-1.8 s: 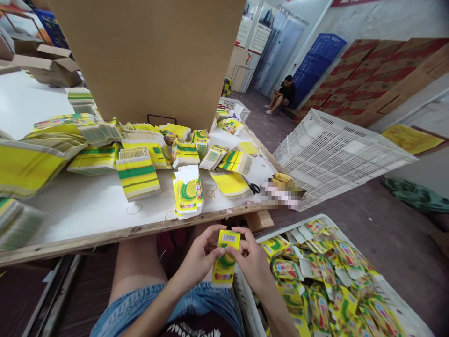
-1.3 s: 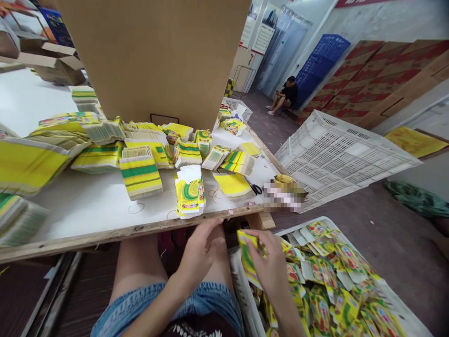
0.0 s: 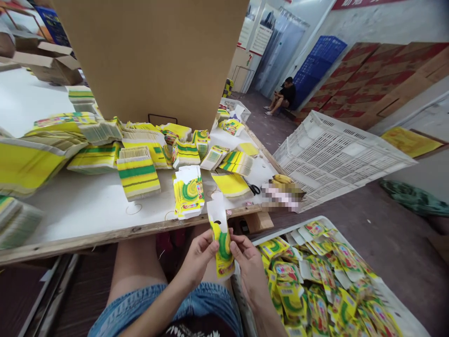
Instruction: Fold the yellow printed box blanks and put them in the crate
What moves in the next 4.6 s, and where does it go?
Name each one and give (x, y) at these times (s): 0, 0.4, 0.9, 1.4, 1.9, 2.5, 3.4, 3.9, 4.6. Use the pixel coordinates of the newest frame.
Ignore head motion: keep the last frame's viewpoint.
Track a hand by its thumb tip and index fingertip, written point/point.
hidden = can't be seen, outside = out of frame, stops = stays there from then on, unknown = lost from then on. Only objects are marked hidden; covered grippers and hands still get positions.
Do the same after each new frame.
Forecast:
yellow printed box blank: (222, 242) (223, 240) (231, 269) (230, 262) (229, 263) hidden hidden hidden hidden
yellow printed box blank: (190, 191) (190, 191) (190, 191) (190, 191) (190, 191) (190, 191) (226, 239) (223, 244) (228, 263)
left hand: (222, 244)/(229, 233) (222, 239)/(212, 220) (234, 266)/(227, 243) (231, 258)/(233, 238) (231, 259)/(229, 235) (191, 212)/(196, 205) (221, 243)/(224, 221) (222, 242)/(228, 233) (227, 252)/(229, 230)
right hand: (229, 241)/(227, 238) (231, 240)/(234, 235) (241, 242)/(237, 252) (237, 245)/(233, 233) (233, 242)/(232, 234) (231, 251)/(232, 259) (234, 241)/(236, 235) (232, 246)/(229, 242) (239, 243)/(231, 239)

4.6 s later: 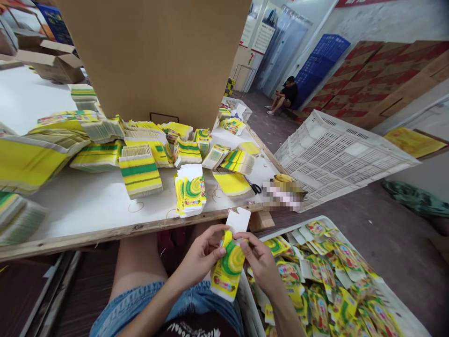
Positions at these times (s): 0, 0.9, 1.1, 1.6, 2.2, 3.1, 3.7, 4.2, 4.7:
yellow printed box blank: (192, 189) (192, 189) (192, 189) (192, 189) (192, 189) (193, 190) (201, 192) (206, 219) (214, 219)
left hand: (229, 250)/(230, 229) (234, 262)/(230, 226) (230, 254)/(233, 235) (228, 255)/(232, 232) (228, 251)/(230, 228) (194, 209)/(198, 202) (196, 217)/(203, 209) (200, 219)/(211, 210) (210, 221)/(213, 219)
right hand: (240, 241)/(232, 238) (245, 239)/(244, 228) (251, 239)/(239, 237) (236, 246)/(234, 233) (233, 246)/(234, 230) (242, 239)/(240, 239) (206, 203)/(209, 201) (216, 225)/(216, 222) (222, 230)/(218, 234)

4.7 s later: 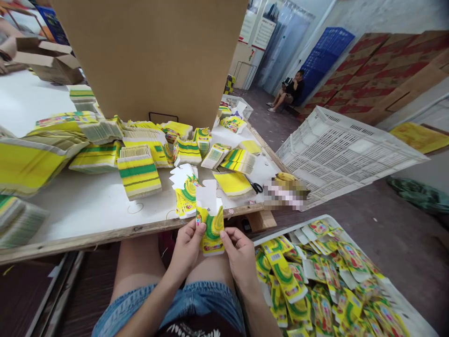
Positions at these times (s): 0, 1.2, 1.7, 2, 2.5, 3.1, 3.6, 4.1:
yellow printed box blank: (213, 221) (228, 260) (225, 249) (225, 255) (261, 245) hidden hidden hidden
yellow printed box blank: (203, 220) (193, 194) (193, 194) (193, 194) (192, 192) (219, 209) (207, 233) (214, 230)
left hand: (209, 223)/(213, 220) (225, 255)/(221, 220) (223, 248)/(226, 226) (223, 247)/(221, 223) (209, 220)/(212, 201) (209, 237)/(224, 229) (211, 238)/(222, 218) (216, 236)/(221, 226)
right hand: (221, 232)/(218, 235) (236, 236)/(232, 240) (229, 238)/(231, 225) (227, 239)/(229, 225) (254, 237)/(254, 229) (231, 221)/(229, 215) (222, 238)/(222, 233) (223, 240)/(223, 237)

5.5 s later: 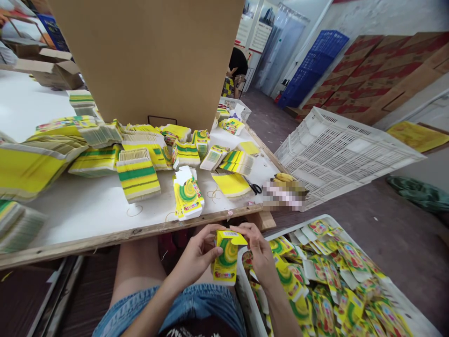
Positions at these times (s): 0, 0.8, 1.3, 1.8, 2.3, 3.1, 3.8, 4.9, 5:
yellow printed box blank: (188, 192) (188, 192) (188, 192) (232, 220) (219, 239) (223, 244) (230, 265) (225, 261) (225, 261)
left hand: (225, 250)/(225, 232) (229, 250)/(227, 232) (194, 212)/(193, 200) (219, 254)/(238, 250) (217, 244)/(229, 231) (222, 244)/(217, 220) (229, 257)/(227, 229) (227, 252)/(225, 231) (227, 253)/(226, 232)
right hand: (249, 234)/(231, 231) (232, 238)/(229, 229) (244, 255)/(243, 250) (241, 233)/(238, 230) (228, 244)/(225, 239) (233, 243)/(235, 222) (242, 236)/(236, 225) (229, 246)/(228, 229) (228, 247)/(227, 230)

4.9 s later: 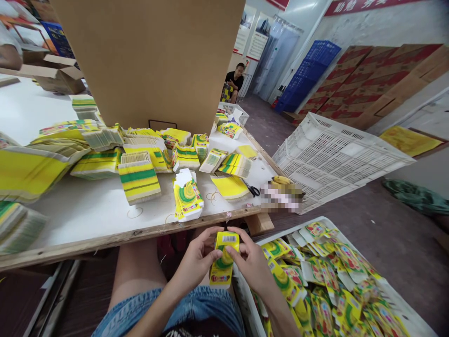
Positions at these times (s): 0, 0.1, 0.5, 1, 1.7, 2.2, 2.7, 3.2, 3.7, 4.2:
yellow printed box blank: (224, 258) (225, 259) (226, 260) (223, 255) (271, 253) hidden hidden hidden hidden hidden
yellow printed box blank: (188, 194) (188, 194) (188, 194) (188, 194) (189, 193) (199, 199) (214, 220) (216, 218) (210, 227) (212, 230)
yellow printed box blank: hidden hidden hidden hidden hidden hidden hidden (206, 222) (187, 198) (189, 198)
left hand: (226, 252)/(224, 232) (227, 252)/(225, 232) (227, 251)/(225, 231) (223, 251)/(224, 233) (194, 215)/(193, 200) (190, 223)/(199, 216) (207, 226)/(211, 223) (204, 225)/(208, 227) (187, 207)/(182, 194) (212, 239)/(221, 223)
right hand: (228, 246)/(227, 230) (228, 247)/(226, 231) (233, 241)/(228, 227) (231, 241)/(228, 233) (264, 247)/(261, 242) (232, 228)/(221, 230) (223, 229)/(219, 232) (222, 231)/(218, 233) (223, 231)/(222, 229) (221, 235)/(219, 236)

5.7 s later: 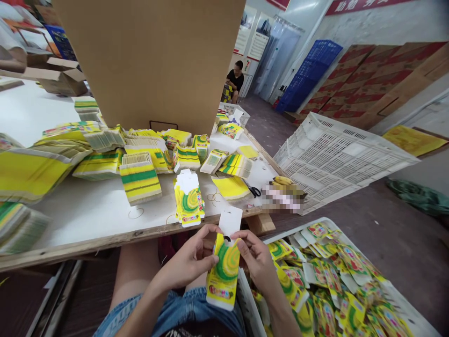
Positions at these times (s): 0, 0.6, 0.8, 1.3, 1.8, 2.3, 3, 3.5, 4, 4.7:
yellow printed box blank: (225, 265) (228, 258) (228, 259) (228, 254) (225, 255) (227, 255) (233, 256) hidden hidden hidden
yellow printed box blank: (189, 198) (189, 198) (189, 198) (189, 198) (189, 198) (189, 198) (189, 198) (196, 199) (221, 234) (220, 235)
left hand: (223, 258)/(223, 237) (226, 255)/(229, 237) (228, 257)/(230, 241) (225, 250)/(230, 229) (225, 247)/(225, 226) (227, 249)/(227, 230) (221, 242)/(230, 234) (197, 227)/(207, 219) (214, 235)/(220, 219) (218, 233)/(220, 228)
right hand: (236, 241)/(230, 239) (240, 240)/(235, 240) (240, 240)/(236, 245) (243, 239)/(233, 230) (226, 246)/(230, 228) (234, 239)/(232, 228) (243, 240)/(240, 239) (226, 230)/(218, 234) (230, 236)/(230, 233) (226, 239)/(225, 243)

